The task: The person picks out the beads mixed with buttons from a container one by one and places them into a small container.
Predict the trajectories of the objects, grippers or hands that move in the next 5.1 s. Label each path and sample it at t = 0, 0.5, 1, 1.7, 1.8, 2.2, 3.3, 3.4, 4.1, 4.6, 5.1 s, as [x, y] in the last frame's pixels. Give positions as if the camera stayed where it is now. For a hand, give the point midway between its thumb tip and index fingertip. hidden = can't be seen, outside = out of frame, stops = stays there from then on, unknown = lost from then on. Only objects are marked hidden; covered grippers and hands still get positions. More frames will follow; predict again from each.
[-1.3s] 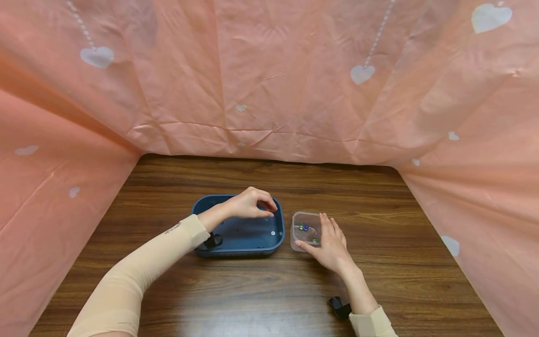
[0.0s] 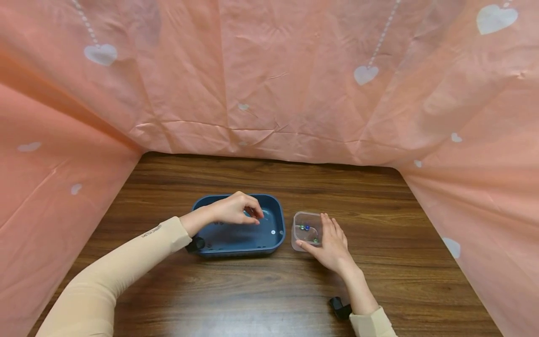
left hand: [265, 222] [263, 230] [268, 236] [269, 240] [270, 241] [271, 243] [269, 247] [270, 247] [271, 247] [271, 246] [272, 243]

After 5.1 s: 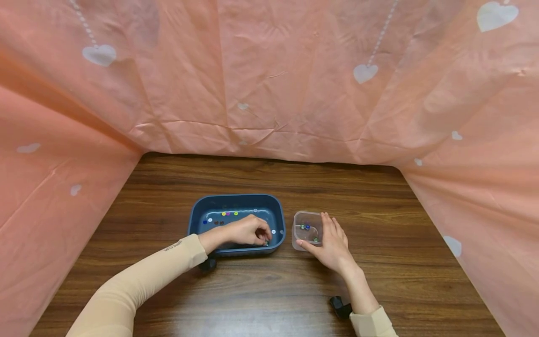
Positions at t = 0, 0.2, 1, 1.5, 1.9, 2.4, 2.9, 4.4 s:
dark green bead: [266, 242] [266, 239] [270, 234] [277, 234] [284, 232] [290, 229] [295, 225] [307, 216]
left hand: [273, 242] [273, 238] [276, 234] [283, 233] [290, 232] [295, 227] [300, 223] [314, 214]

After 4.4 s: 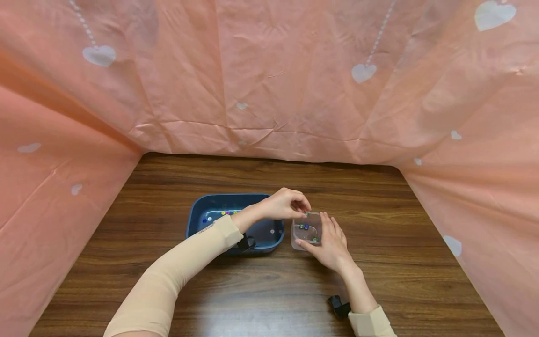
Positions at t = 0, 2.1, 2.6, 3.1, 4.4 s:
dark green bead: [306, 215] [302, 230] stops
left hand: [312, 214] [315, 213] [315, 216] [311, 216] [300, 217]

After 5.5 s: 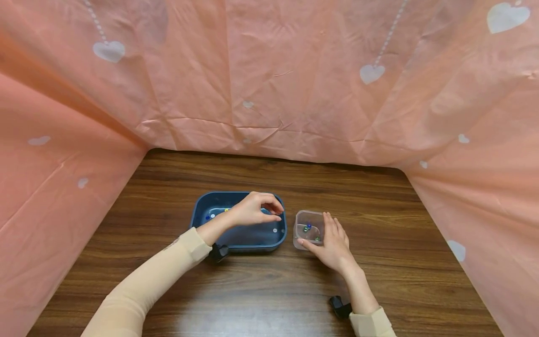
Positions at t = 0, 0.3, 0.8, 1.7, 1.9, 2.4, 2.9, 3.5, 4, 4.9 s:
left hand: [287, 217] [281, 218] [273, 219] [266, 229] [265, 234] [266, 239] stops

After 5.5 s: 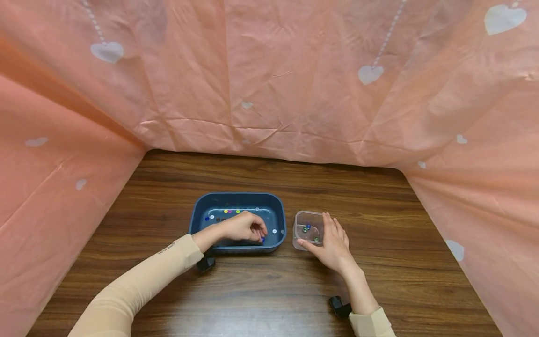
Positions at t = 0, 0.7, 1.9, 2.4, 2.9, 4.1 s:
blue bead: [263, 239] [265, 227] [275, 221] [284, 218] [293, 216] [308, 219]
left hand: [267, 237] [270, 226] [280, 221] [290, 219] [299, 216] [314, 218]

